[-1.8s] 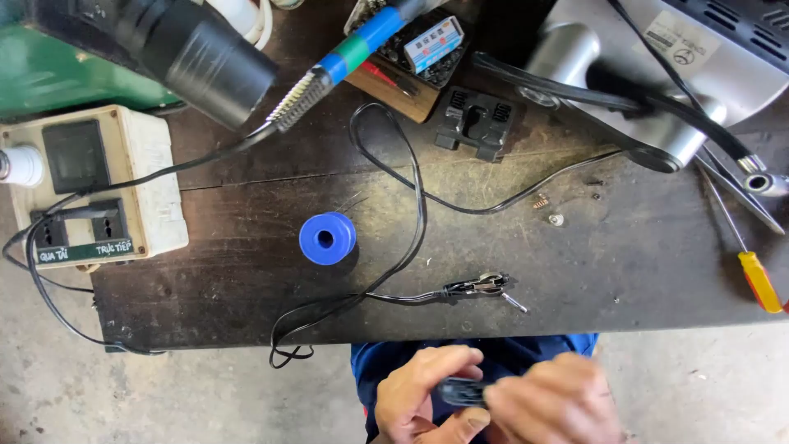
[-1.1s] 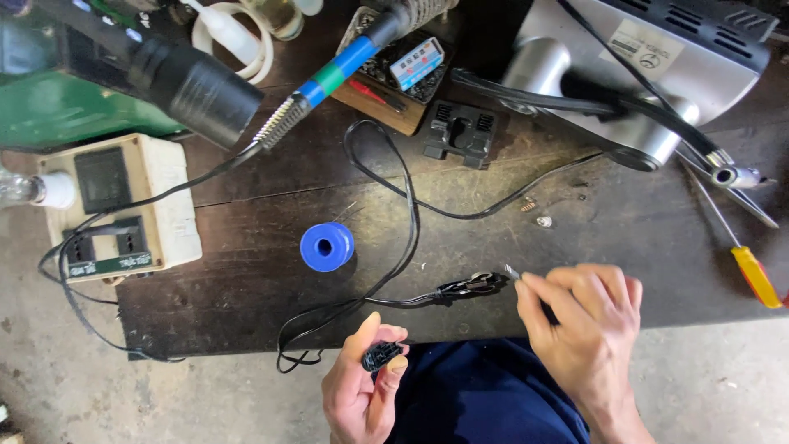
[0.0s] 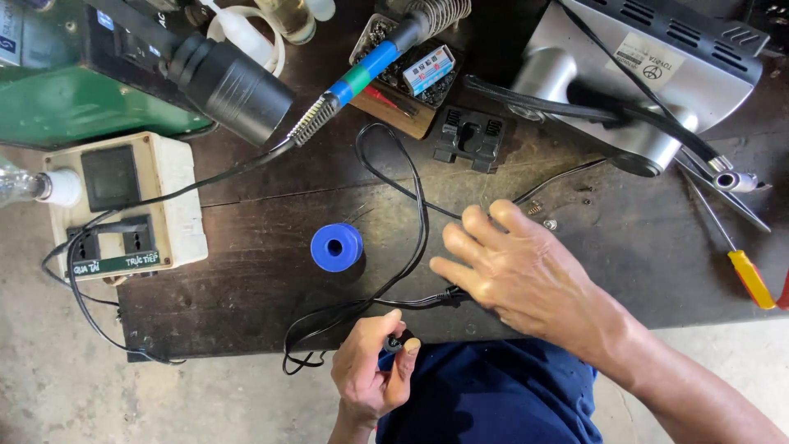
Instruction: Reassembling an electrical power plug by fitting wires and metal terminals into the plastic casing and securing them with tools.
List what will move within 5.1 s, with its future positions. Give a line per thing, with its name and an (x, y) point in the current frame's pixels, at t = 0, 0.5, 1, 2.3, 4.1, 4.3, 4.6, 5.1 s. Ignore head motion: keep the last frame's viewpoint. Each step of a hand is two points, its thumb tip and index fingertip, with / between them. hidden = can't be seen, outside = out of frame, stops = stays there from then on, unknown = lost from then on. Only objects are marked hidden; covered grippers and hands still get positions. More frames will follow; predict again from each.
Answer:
black plastic plug casing half: (397, 340) (395, 344) (389, 340) (394, 338) hidden hidden (392, 343) (465, 319)
right hand: (462, 257)/(456, 264) (650, 307)/(581, 278) (635, 305)/(634, 286) (619, 303)/(621, 302) outside outside unknown

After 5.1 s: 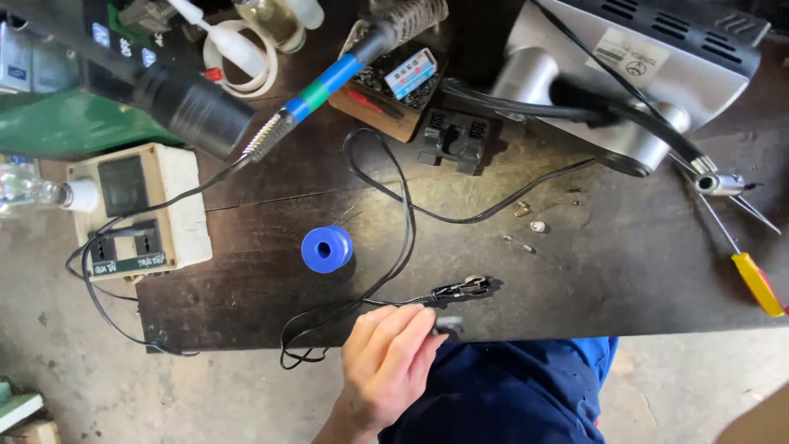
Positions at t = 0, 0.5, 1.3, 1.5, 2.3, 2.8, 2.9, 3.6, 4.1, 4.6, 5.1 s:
black plastic plug casing half: (445, 326) (485, 289) (491, 318) (489, 320) (466, 317) (481, 334) (486, 334) (482, 339) (479, 318) (467, 287) (466, 283)
left hand: (441, 332)/(430, 316) (476, 298)/(470, 284) (481, 320)/(477, 311) (473, 328)/(468, 315) (458, 339)/(450, 328) (463, 334)/(464, 331) (468, 342)/(470, 331) (466, 344)/(466, 323) (456, 327)/(453, 310) (447, 292)/(443, 281) (440, 288)/(441, 278)
right hand: (682, 276)/(700, 261) (535, 287)/(543, 271) (506, 318)/(508, 308) (510, 320)/(512, 316) (491, 338)/(494, 328) (482, 325)/(490, 319) (485, 317)/(494, 318) (501, 346)/(500, 330) (496, 326)/(501, 301) (491, 301)/(492, 270) (482, 291)/(483, 264)

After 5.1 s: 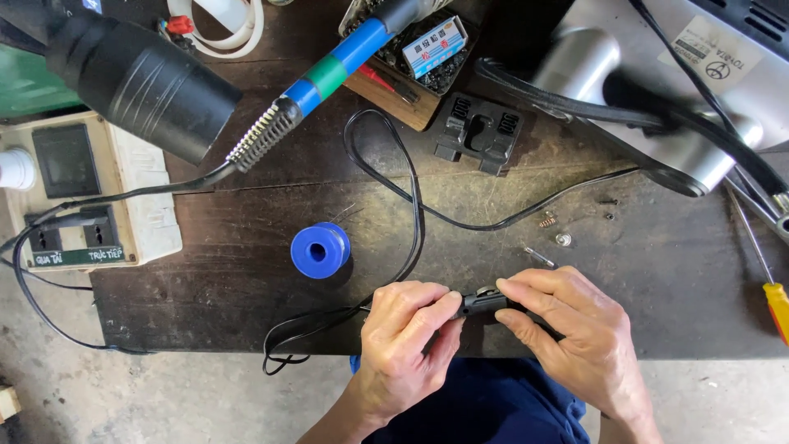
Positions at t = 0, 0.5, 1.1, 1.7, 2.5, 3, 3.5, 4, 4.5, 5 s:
black plastic plug casing half: (483, 305) (483, 304) (482, 306) (489, 332) (492, 335) (488, 315) (480, 342) (492, 369) (497, 373) (499, 375)
black plug body with metal terminals and cord: (486, 295) (485, 297) (483, 300) (489, 323) (493, 318) (492, 302) (489, 324) (492, 350) (494, 355) (493, 358)
left hand: (454, 308)/(458, 300) (455, 306)/(458, 303) (467, 315)/(464, 292) (466, 333)/(466, 326) (471, 359)/(469, 346) (415, 393)/(409, 385) (471, 348)/(485, 334) (479, 361)/(491, 356) stops
right hand: (498, 311)/(503, 283) (500, 307)/(503, 280) (501, 307)/(501, 285) (492, 341)/(495, 305) (505, 332)/(497, 320) (519, 312)/(507, 303) (503, 347)/(498, 339) (491, 371)/(502, 352) (498, 377)/(506, 367) (498, 381)/(512, 362)

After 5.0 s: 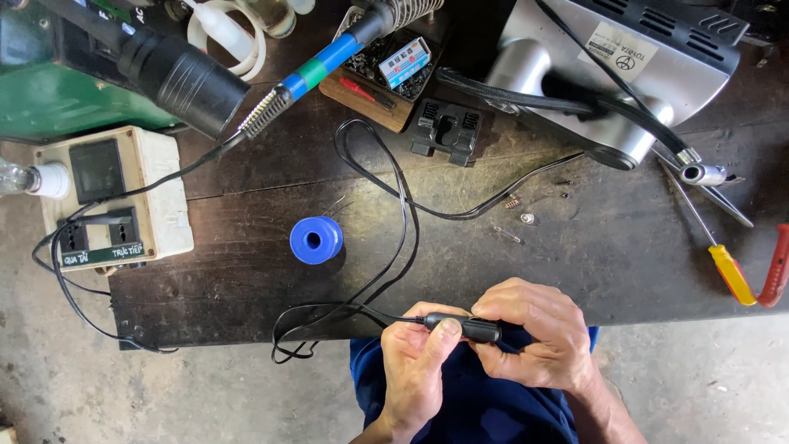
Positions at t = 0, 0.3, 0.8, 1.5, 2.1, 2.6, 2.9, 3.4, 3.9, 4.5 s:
black plastic plug casing half: (469, 329) (463, 329) (462, 326) (460, 322) (459, 320) (451, 315) (449, 316) (456, 314) (450, 314) (442, 303)
black plug body with metal terminals and cord: (470, 326) (465, 325) (464, 323) (461, 318) (460, 317) (454, 311) (452, 311) (458, 308) (453, 309) (443, 298)
left hand: (453, 323)/(468, 320) (449, 320)/(465, 321) (441, 317)/(461, 322) (444, 317)/(456, 317) (442, 317)/(454, 315) (443, 317)/(455, 307) (446, 326)/(453, 306) (435, 370)/(435, 345) (440, 325)/(447, 306) (433, 310)/(445, 302)
right hand: (467, 333)/(478, 315) (467, 343)/(479, 317) (466, 328)/(473, 314) (468, 327)/(474, 311) (468, 324)/(472, 309) (481, 319)/(474, 300) (474, 317)/(467, 306) (480, 318)/(475, 305) (459, 319)/(455, 303) (511, 253)/(524, 230)

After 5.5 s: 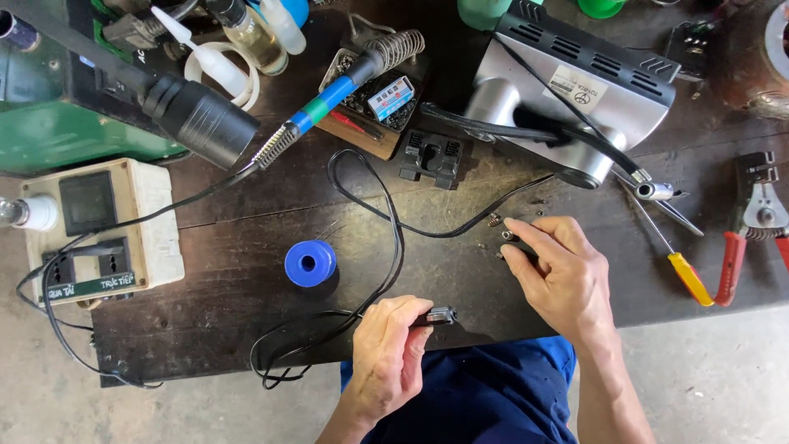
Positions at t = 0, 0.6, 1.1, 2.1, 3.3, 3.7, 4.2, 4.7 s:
round metal plug tip cap: (508, 236) (511, 236) (518, 244) (534, 261) (457, 322) stops
small copper spring: (494, 222) (506, 238) (515, 240) stops
right hand: (508, 247)/(510, 224) (514, 243)/(519, 229) (525, 242)/(530, 239) (533, 264)/(533, 269) (486, 319)/(479, 309) (475, 315)/(473, 303) (463, 323)/(463, 318) (466, 330)/(462, 320)

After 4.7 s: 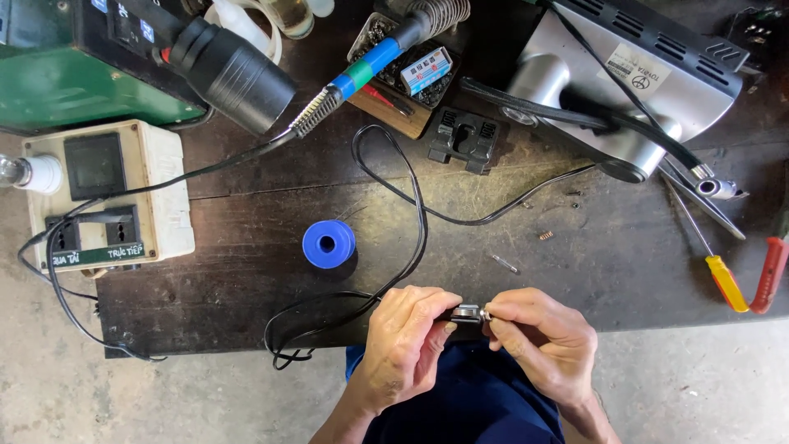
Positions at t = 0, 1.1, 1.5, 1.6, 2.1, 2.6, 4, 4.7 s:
round metal plug tip cap: (486, 316) (486, 319) (486, 317) (486, 317) (488, 316) (492, 314) (555, 269) (555, 269)

